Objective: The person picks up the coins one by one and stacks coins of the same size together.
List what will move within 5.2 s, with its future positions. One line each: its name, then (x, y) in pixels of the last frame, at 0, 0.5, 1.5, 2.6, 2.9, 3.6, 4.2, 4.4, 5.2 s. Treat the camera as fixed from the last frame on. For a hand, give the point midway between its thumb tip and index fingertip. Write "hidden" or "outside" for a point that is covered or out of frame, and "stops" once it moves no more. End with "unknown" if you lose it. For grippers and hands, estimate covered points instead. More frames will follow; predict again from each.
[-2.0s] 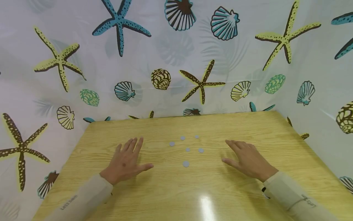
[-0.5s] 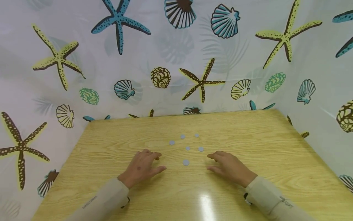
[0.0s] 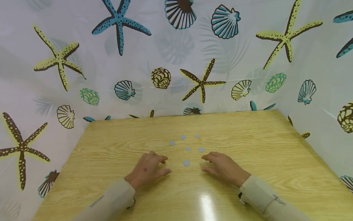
large silver coin: (186, 163) (186, 163) (186, 163) (186, 164) (184, 166) (179, 175) (177, 180) stops
left hand: (171, 163) (174, 162) (184, 159) (186, 161) (184, 163) (180, 171) (178, 177) (178, 178) (173, 160)
right hand: (202, 161) (198, 161) (191, 159) (187, 162) (185, 164) (181, 173) (179, 177) stops

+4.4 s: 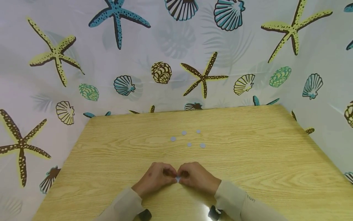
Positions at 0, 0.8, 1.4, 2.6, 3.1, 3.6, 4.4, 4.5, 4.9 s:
large silver coin: (173, 139) (173, 139) (173, 139) (174, 139) (174, 140) (172, 141) (169, 146) (169, 147) (168, 152)
left hand: (179, 175) (174, 157) (174, 144) (176, 138) (175, 137) (174, 139) (172, 144) (171, 145) (170, 151)

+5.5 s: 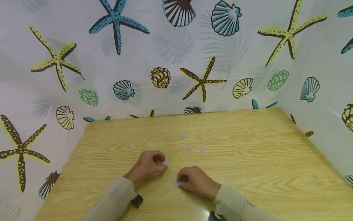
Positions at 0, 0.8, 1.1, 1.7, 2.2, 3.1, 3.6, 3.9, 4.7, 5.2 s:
large silver coin: (165, 163) (169, 177) (171, 178) (174, 181) stops
left hand: (167, 161) (171, 174) (173, 175) (176, 177) stops
right hand: (178, 181) (178, 180) (178, 180) (178, 179) (179, 179) (180, 178) (180, 178) (180, 178) (184, 160) (186, 141)

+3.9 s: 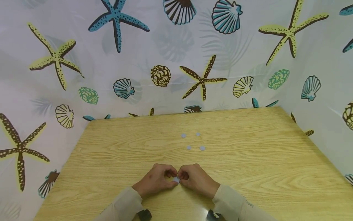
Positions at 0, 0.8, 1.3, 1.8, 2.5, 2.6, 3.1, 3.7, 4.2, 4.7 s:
right hand: (180, 177) (185, 158) (187, 140) (187, 135) (184, 134) (184, 134) (183, 134) (184, 135) (184, 135) (188, 134)

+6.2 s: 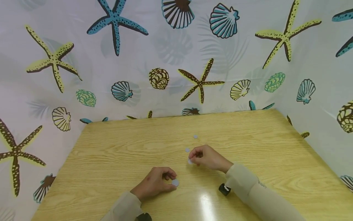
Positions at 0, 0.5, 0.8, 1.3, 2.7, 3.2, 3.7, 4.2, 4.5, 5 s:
medium silver coin: (190, 161) (191, 169) (192, 173) (192, 178) (191, 183) stops
left hand: (177, 179) (178, 178) (178, 179) (178, 179) (183, 178) (189, 179) stops
right hand: (191, 157) (192, 164) (193, 168) (193, 173) (193, 179) (193, 179) (193, 180) (193, 180) (194, 178) (200, 164)

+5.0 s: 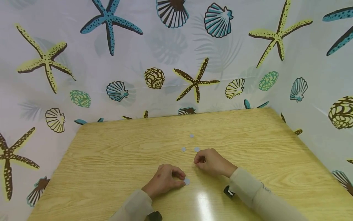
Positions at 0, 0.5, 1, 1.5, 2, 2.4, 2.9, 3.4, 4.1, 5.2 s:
medium silver coin: (197, 149) (197, 149) (197, 149) (197, 149) (196, 150) (196, 150) (197, 155) (195, 163) (191, 174) (188, 179)
right hand: (197, 163) (198, 151) (197, 148) (196, 146) (195, 147) (196, 148) (197, 151) (195, 159) (192, 169) (189, 174)

